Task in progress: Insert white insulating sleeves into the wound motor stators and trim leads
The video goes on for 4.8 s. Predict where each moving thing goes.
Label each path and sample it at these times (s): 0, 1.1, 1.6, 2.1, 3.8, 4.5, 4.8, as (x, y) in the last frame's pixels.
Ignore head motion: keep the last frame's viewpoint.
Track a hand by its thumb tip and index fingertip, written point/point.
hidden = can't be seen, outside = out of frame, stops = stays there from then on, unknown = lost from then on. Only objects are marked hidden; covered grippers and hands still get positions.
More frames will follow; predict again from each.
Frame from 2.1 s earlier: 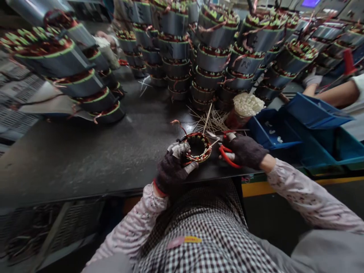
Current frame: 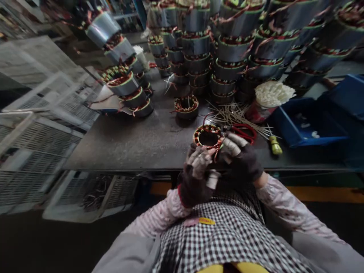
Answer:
wound motor stator: (208, 141) (212, 135) stops
white insulating sleeve: hidden hidden (215, 164) (224, 164) hidden (221, 159) (218, 149)
left hand: (209, 162)/(215, 151) (208, 148)/(211, 145) (212, 148)/(211, 147) (207, 147)/(206, 137) (208, 148)/(210, 139) (210, 147)/(207, 140) (209, 144)/(210, 140)
right hand: (224, 148)/(220, 138) (283, 98)/(280, 98) (235, 188)/(229, 183) (234, 194)/(227, 188) unknown

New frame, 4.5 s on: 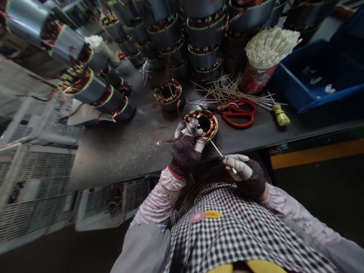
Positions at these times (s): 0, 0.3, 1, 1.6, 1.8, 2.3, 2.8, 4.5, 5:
wound motor stator: (201, 126) (201, 127) (197, 124) (199, 123) (195, 122) (200, 127) (202, 126) (194, 127) (198, 131)
white insulating sleeve: (218, 150) (212, 141) (202, 136) (202, 138) (202, 139) (202, 142) (213, 119) (217, 95) (217, 95)
left hand: (204, 138)/(200, 131) (202, 135)/(202, 129) (204, 136)/(206, 136) (204, 139)/(207, 136) (202, 137)/(206, 135) (207, 140)/(208, 138) (196, 146)/(194, 134) (173, 137)/(185, 138) (195, 121)/(194, 101)
right hand: (227, 169)/(220, 161) (214, 146)/(210, 139) (207, 138)/(207, 138) (206, 138)/(203, 135) (205, 140)/(198, 136) (209, 147)/(211, 147) unknown

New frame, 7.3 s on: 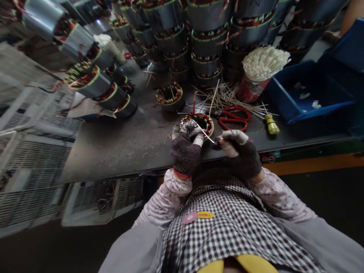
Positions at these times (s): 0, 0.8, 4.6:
white insulating sleeve: (205, 133) (211, 140) hidden
right hand: (224, 144)/(221, 140) (215, 143)/(214, 141) (204, 144)/(202, 143)

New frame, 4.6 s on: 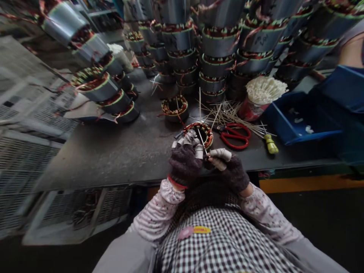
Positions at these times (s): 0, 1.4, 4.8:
wound motor stator: (198, 136) (196, 134) (192, 149)
red-handled scissors: (233, 135) (233, 135) (242, 149)
left hand: (199, 148)/(200, 140) (204, 148)/(205, 143) (193, 158)/(182, 142)
right hand: (209, 159)/(207, 158) (209, 150)/(210, 150) (233, 149)/(236, 144)

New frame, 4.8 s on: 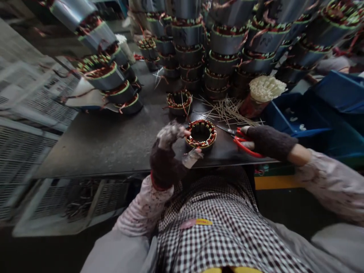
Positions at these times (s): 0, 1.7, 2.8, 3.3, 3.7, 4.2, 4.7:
wound motor stator: (200, 136) (178, 82) stops
wound motor stator: (102, 74) (142, 105) (214, 132) (216, 133) (217, 132) (214, 132) (208, 130)
red-handled scissors: (242, 141) (230, 133) (243, 128) stops
white insulating sleeve: hidden hidden hidden (282, 101) (230, 154) (226, 143) (216, 139)
left hand: (200, 146)/(191, 130) (163, 125)/(147, 116) (201, 148)/(205, 146) (212, 150)/(212, 148) (208, 143)/(207, 137) (213, 142)/(212, 143) (214, 143)/(214, 142)
right hand: (235, 141)/(237, 137) (232, 129)/(231, 126) (264, 110)/(265, 110) (289, 110)/(279, 106) (232, 170)/(230, 168) (220, 147)/(219, 146) (218, 145)/(216, 145)

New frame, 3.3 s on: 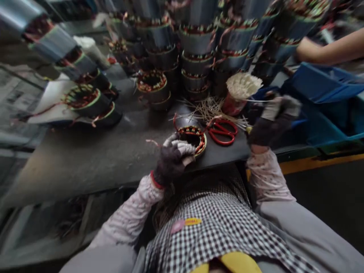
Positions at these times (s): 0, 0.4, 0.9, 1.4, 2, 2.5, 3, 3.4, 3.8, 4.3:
wound motor stator: (191, 143) (188, 140) (188, 141) (184, 140) (183, 140) (188, 143) (188, 142) (189, 142) (194, 145) (186, 138)
white insulating sleeve: (257, 101) (208, 162) (197, 156) (191, 149) (195, 152) (199, 154) (204, 136) (193, 127) stops
left hand: (195, 156)/(195, 154) (190, 150)/(189, 143) (194, 149)/(194, 150) (195, 149)/(195, 148) (196, 150)/(197, 148) (200, 155)/(198, 154) (182, 158)/(186, 149) (184, 156)/(186, 155) (185, 147)/(190, 147) (177, 149)/(178, 146)
right hand: (264, 109)/(256, 104) (216, 175)/(214, 172) (200, 154)/(199, 153) (199, 152)/(197, 152) (197, 151)/(194, 151) (197, 142)/(199, 141) (194, 147)/(201, 129) (189, 140)/(189, 124) (190, 153)/(194, 140) (183, 155)/(183, 150)

